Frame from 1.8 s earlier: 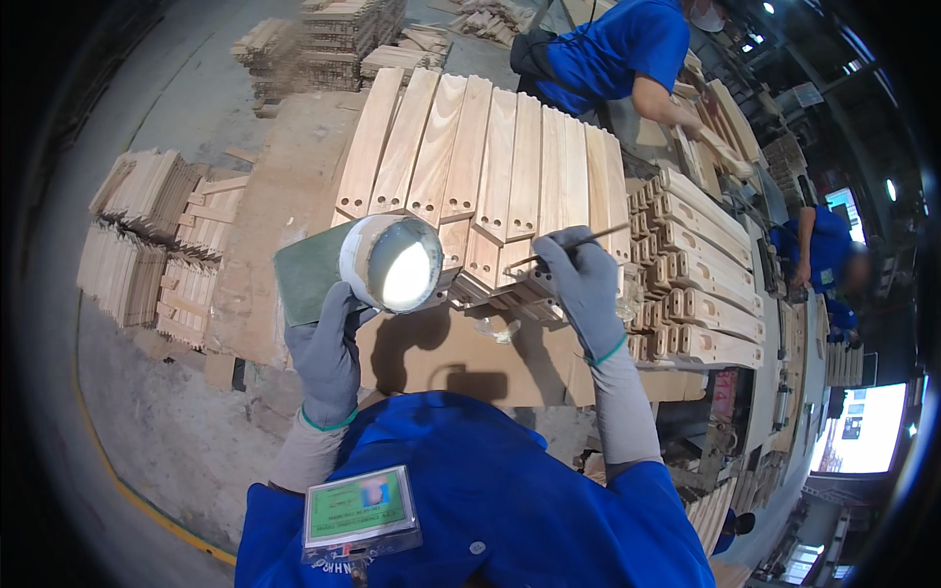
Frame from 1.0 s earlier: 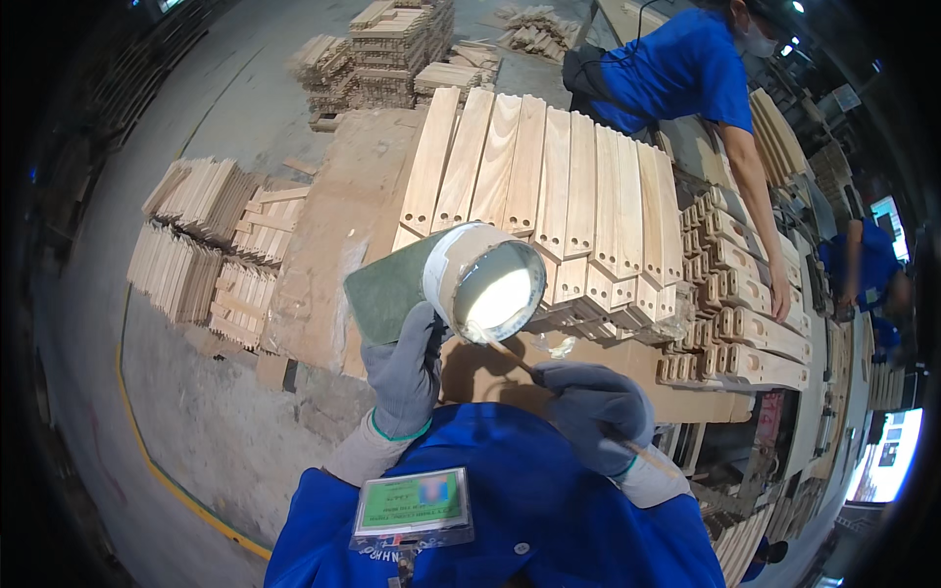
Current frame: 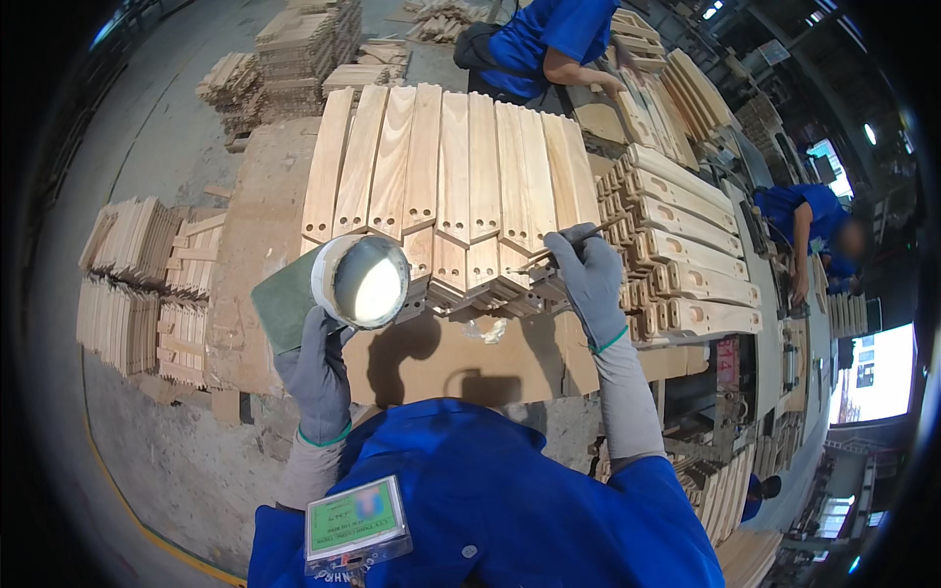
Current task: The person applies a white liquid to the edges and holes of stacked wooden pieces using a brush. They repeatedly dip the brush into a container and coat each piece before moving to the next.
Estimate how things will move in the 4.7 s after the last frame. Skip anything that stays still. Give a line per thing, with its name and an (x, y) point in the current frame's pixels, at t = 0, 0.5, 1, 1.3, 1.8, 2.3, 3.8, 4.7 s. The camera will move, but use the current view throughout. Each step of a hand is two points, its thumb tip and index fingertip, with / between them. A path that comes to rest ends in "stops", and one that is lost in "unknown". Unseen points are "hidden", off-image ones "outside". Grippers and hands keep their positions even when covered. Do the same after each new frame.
green glue container with white taped rim: (334, 287) (337, 286) (357, 288) (360, 277) (367, 279) (349, 277) (370, 278) (343, 271)
thin wooden brush: (563, 245) (553, 246) (559, 283) (495, 363) (516, 394) (596, 249) (553, 308) (589, 284)
left hand: (312, 323)/(308, 292) (312, 328)/(310, 297) (337, 321)/(342, 291) (340, 312)/(339, 283) (349, 314)/(351, 295) (330, 322)/(331, 290) (346, 310)/(351, 284) (334, 317)/(331, 285)
right hand: (548, 240)/(555, 251) (534, 246)/(542, 258) (566, 274)/(565, 267) (490, 384)/(479, 367) (499, 400)/(496, 402) (589, 238)/(590, 247) (566, 307)/(574, 293) (610, 281)/(607, 280)

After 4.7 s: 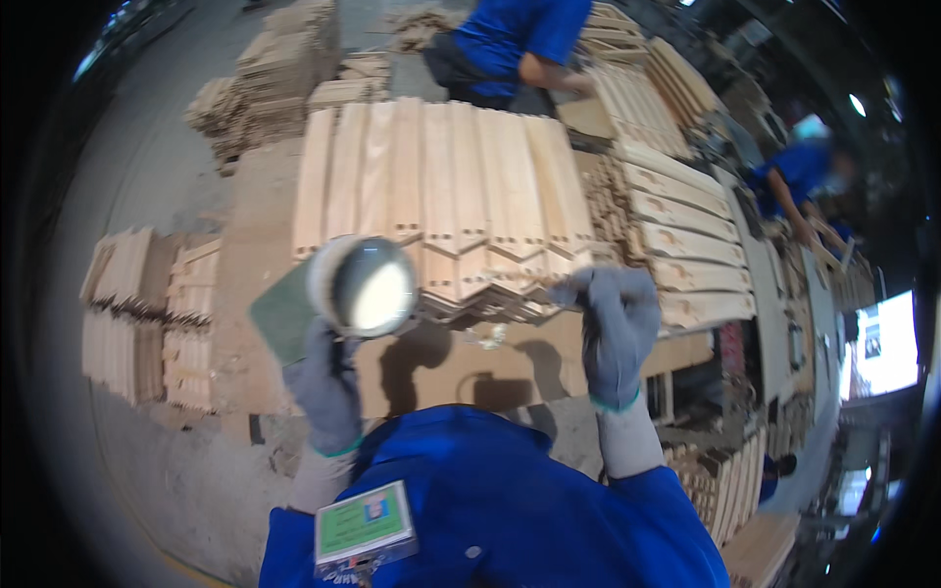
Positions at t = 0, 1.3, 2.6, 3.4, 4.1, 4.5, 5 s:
green glue container with white taped rim: (335, 293) (321, 295) (378, 297) (334, 296) (333, 294) (350, 289) (405, 305)
thin wooden brush: (578, 290) (598, 257) (506, 396) (635, 252) (628, 256) (648, 258) (565, 348)
left hand: (330, 338)/(325, 308) (309, 344)/(305, 310) (359, 334)/(361, 313) (321, 343)/(317, 309) (316, 345)/(315, 312) (328, 335)/(326, 300) (379, 328)/(388, 307)
right hand: (598, 285)/(596, 284) (586, 251)/(589, 258) (512, 422)/(513, 409) (625, 243)/(626, 253) (613, 250)/(614, 258) (632, 253)/(634, 253) (534, 340)/(552, 337)

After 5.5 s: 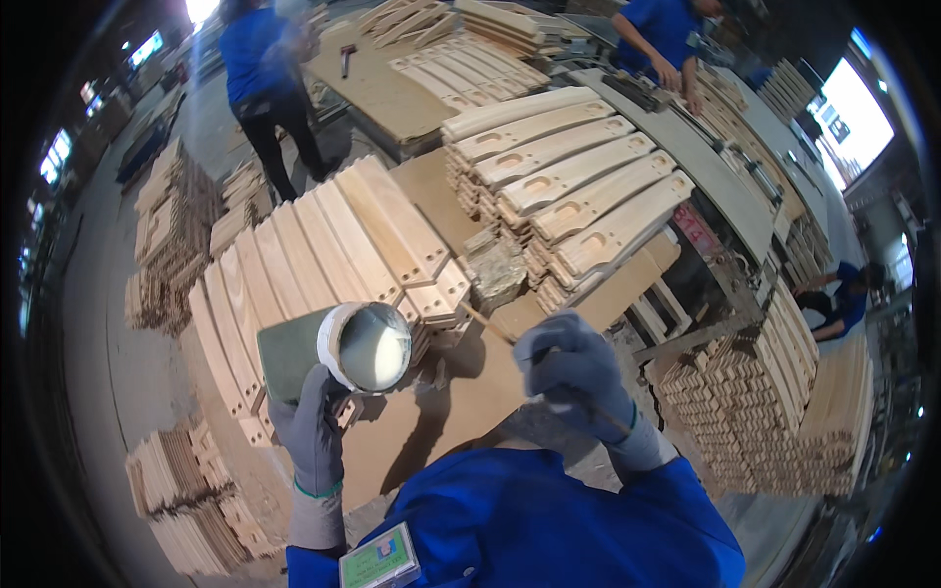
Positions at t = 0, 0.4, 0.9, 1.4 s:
green glue container with white taped rim: (335, 350) (485, 232) (463, 249) (510, 245)
thin wooden brush: (544, 367) (651, 375) (635, 355) hidden
left hand: (319, 370)/(297, 336) (467, 205)/(464, 176) (455, 212)/(452, 213) (479, 248)/(479, 232)
right hand: (533, 379)/(544, 389) (620, 361)/(625, 366) (626, 360)/(629, 356) (603, 346)/(599, 334)

